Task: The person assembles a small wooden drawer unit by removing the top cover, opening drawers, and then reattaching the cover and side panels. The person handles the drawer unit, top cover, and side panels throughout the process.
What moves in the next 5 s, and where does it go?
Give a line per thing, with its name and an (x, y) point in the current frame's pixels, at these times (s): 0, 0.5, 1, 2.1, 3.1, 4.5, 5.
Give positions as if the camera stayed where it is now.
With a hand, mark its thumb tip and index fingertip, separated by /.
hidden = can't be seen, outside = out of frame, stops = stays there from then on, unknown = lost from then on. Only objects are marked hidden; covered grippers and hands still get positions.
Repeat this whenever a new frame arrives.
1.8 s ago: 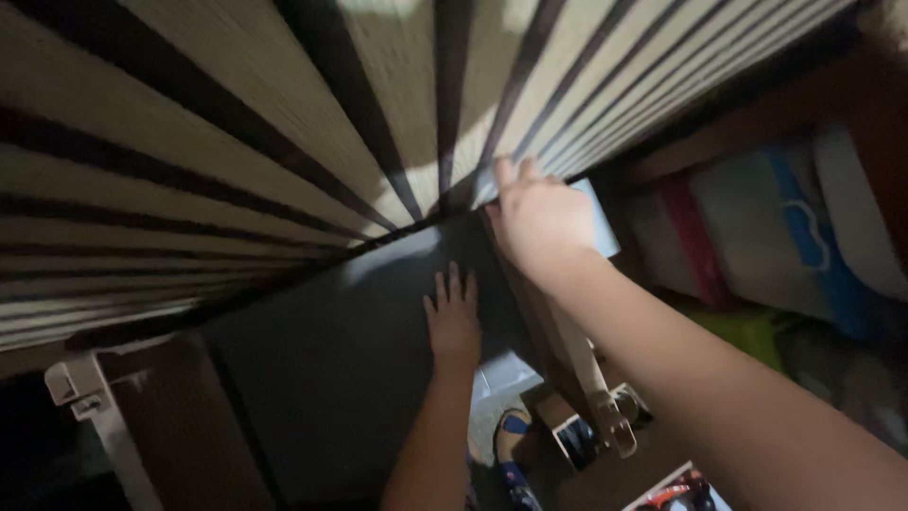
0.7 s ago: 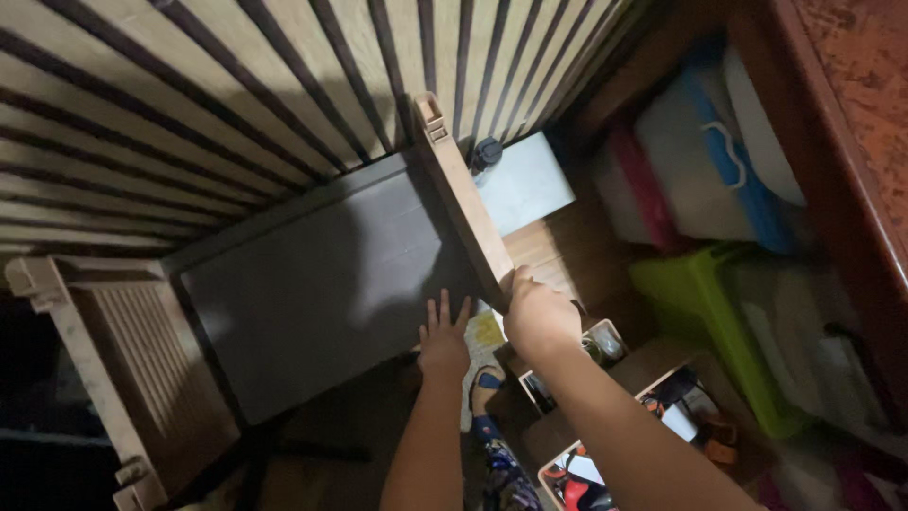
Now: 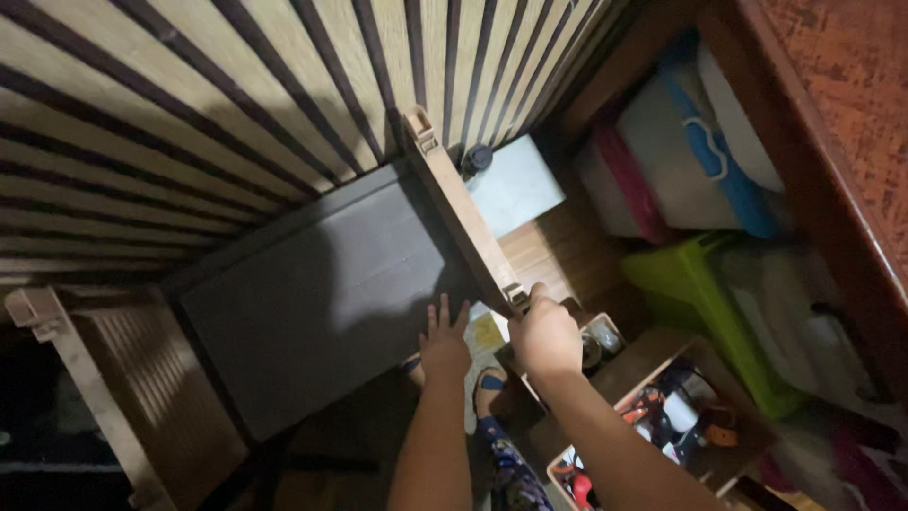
tan ribbed side panel: (463, 220) (534, 214) (500, 259) outside outside outside hidden
tan ribbed side panel: (125, 397) (125, 397) (125, 397) (125, 397) (125, 397) (174, 319) (177, 321)
left hand: (456, 343)/(466, 298) (453, 336)/(445, 296) (360, 341)/(372, 324) outside outside (237, 396)/(211, 397) (227, 406)/(233, 403)
right hand: (519, 318)/(534, 306) (596, 313)/(613, 299) (580, 372)/(582, 342) outside outside (319, 366)/(294, 317) (327, 370)/(303, 317)

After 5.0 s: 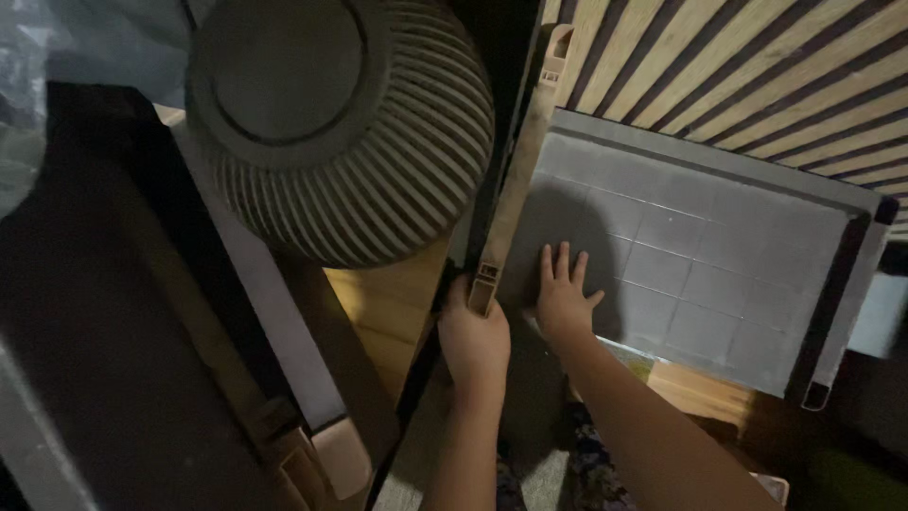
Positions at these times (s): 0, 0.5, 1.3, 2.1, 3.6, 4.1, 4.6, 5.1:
tan ribbed side panel: (521, 170) (525, 165) (555, 85) (559, 74) (512, 151) (520, 118) (520, 142) (532, 186)
left hand: (488, 291)/(483, 289) (492, 285)/(485, 282) (575, 98)/(530, 56) (587, 79)/(564, 68) (576, 110)/(566, 95) (566, 109)/(552, 96) (605, 69)/(592, 52) (580, 342)/(576, 332)
right hand: (527, 313)/(549, 248) (530, 315)/(550, 246) (597, 141)/(611, 123) (609, 123)/(604, 102) (592, 158)/(599, 131) (595, 148)/(598, 115) (572, 258)/(569, 219) (532, 311)/(543, 272)

